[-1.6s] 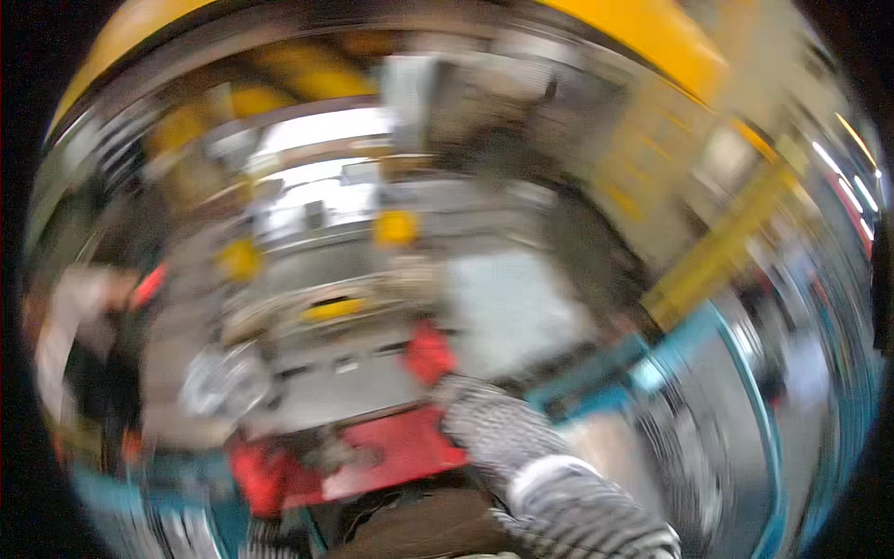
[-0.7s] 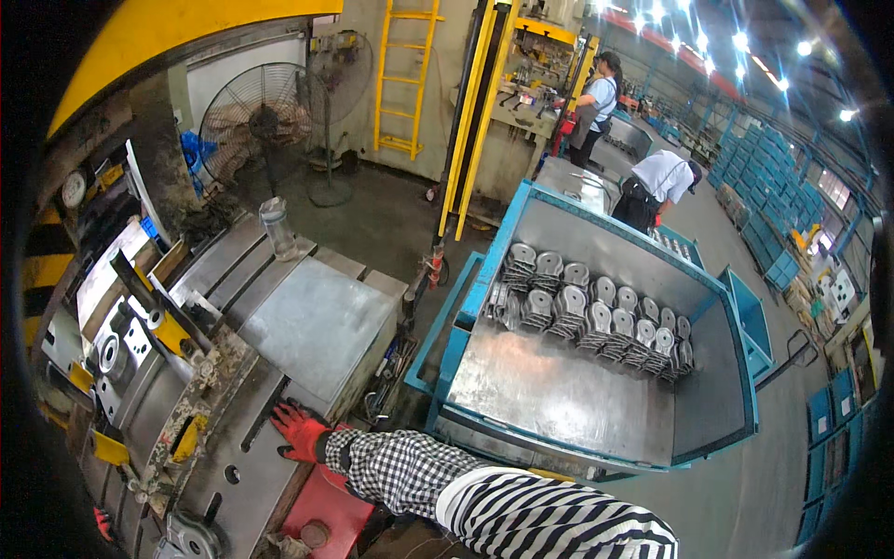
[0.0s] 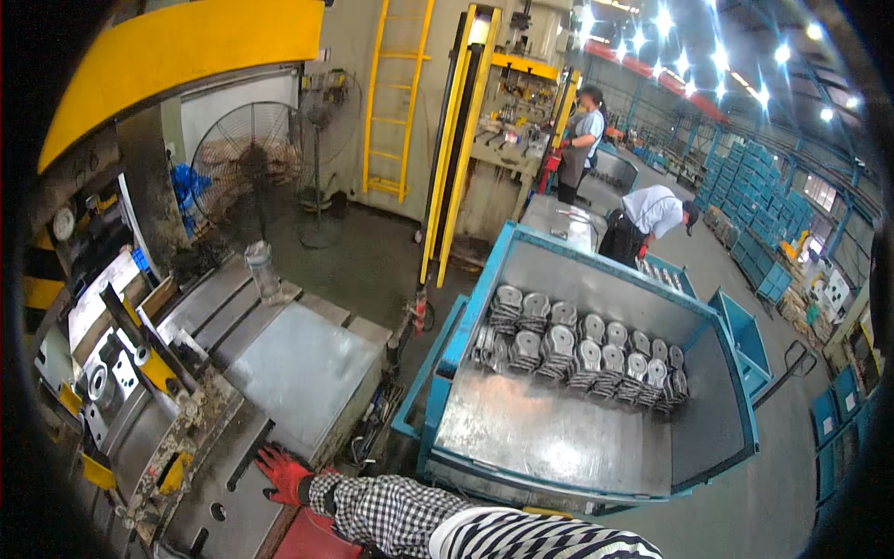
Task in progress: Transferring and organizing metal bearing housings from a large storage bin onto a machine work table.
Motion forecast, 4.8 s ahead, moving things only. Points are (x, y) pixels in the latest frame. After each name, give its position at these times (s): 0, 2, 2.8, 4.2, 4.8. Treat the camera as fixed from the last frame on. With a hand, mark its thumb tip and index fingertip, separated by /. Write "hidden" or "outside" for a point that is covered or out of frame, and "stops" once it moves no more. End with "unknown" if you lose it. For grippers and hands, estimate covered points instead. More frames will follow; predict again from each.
right hand: (272, 496)/(258, 456) (289, 456)/(279, 423) (254, 450)/(251, 422) (266, 441)/(269, 417) (255, 444)/(255, 417)

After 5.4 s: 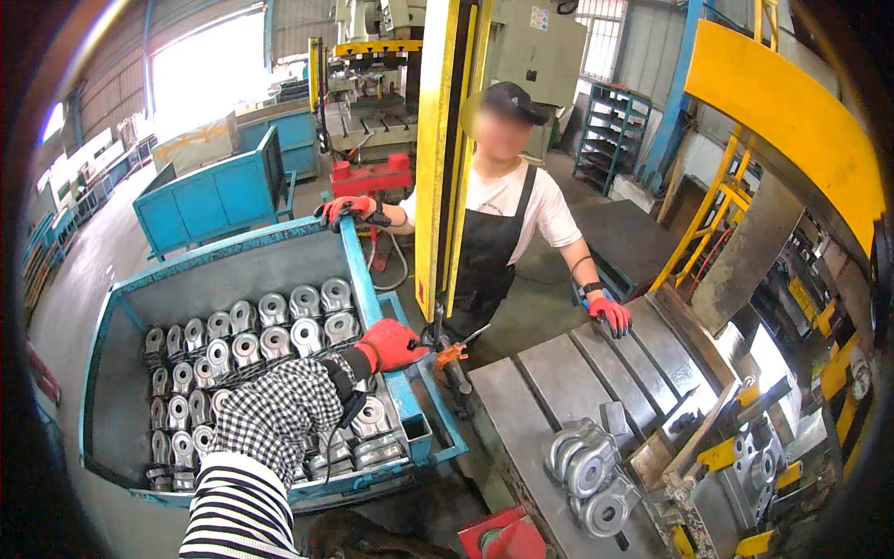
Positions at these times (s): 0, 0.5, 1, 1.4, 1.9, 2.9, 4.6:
left hand: (426, 353)/(410, 349) (427, 352)/(411, 348) (424, 355)/(409, 352) (405, 336)/(399, 330) (430, 358)/(419, 352) (428, 351)/(414, 345) (423, 339)/(419, 338)

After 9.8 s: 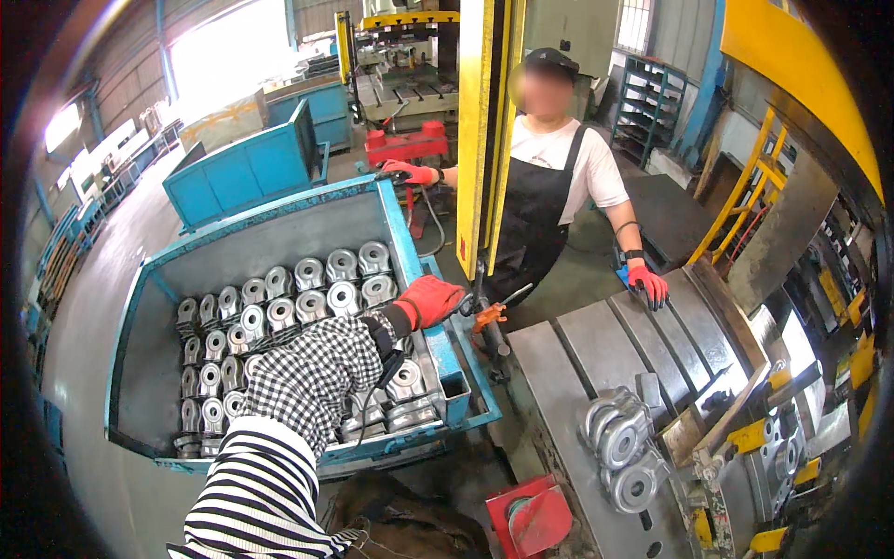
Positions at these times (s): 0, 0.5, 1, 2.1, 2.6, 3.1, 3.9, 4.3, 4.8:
left hand: (461, 296)/(455, 296) (462, 297)/(457, 297) (473, 303)/(463, 300) (484, 316)/(477, 312) (482, 316)/(478, 310) (486, 324)/(484, 311) (488, 319)/(486, 305) (480, 324)/(476, 310) (485, 318)/(482, 302)

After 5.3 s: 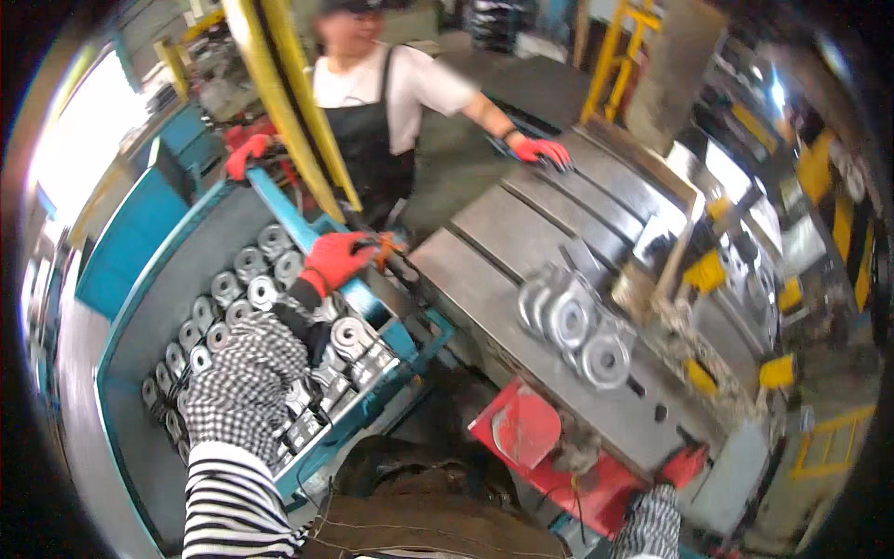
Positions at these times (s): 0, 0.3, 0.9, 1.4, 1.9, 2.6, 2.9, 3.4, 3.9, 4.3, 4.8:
small stack of silver metal bearing housings: (606, 358) (606, 358) (606, 358) (606, 358) (606, 358) (603, 351) (606, 359) (601, 351) (590, 358) (610, 399) (575, 323)
left hand: (375, 251)/(371, 240) (379, 250)/(374, 238) (370, 242)/(363, 230) (364, 217)/(361, 211) (556, 384)/(566, 383) (602, 359)/(610, 373) (601, 359)/(613, 363) (604, 365)/(607, 358) (565, 375)/(571, 366) (604, 408)/(610, 426) (561, 334)/(576, 331)
right hand: (691, 449)/(703, 445) (694, 453)/(709, 448) (691, 453)/(708, 449) (694, 449)/(709, 444) (630, 359)/(657, 327) (606, 356)/(630, 312) (607, 358)/(630, 318) (606, 362)/(631, 316) (596, 369)/(624, 321) (612, 408)/(642, 367) (571, 324)/(594, 274)

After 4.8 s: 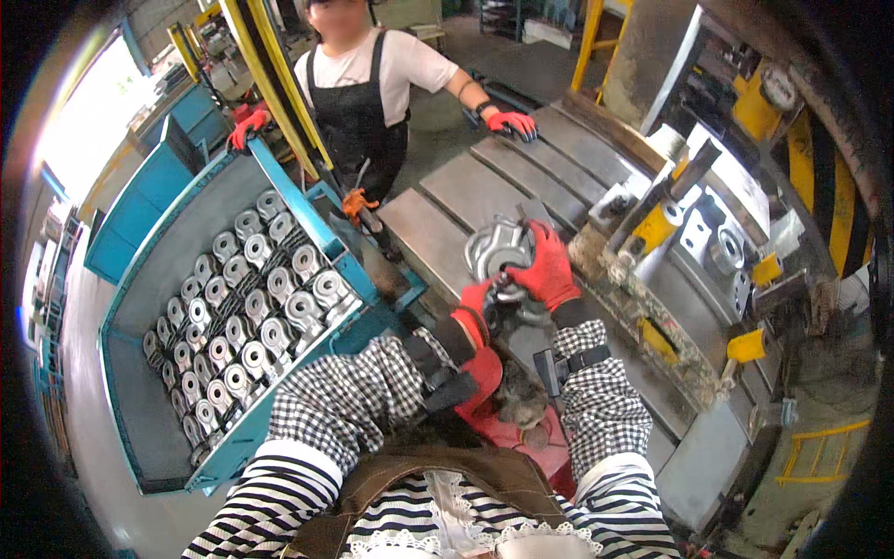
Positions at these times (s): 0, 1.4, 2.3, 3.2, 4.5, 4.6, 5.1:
small stack of silver metal bearing housings: (511, 267) (504, 284) (507, 291) (411, 339) (285, 339) (285, 339) (296, 335)
left hand: (500, 278)/(516, 277) (495, 289)/(501, 285) (503, 291)/(502, 285) (397, 344)/(397, 327) (284, 344)/(283, 344) (281, 340)/(275, 340) (279, 334)/(281, 327)
right hand: (508, 268)/(530, 222) (510, 278)/(521, 233) (521, 290)/(547, 248) (441, 355)/(454, 322) (290, 336)/(292, 335) (296, 337)/(294, 342) (316, 352)/(327, 343)

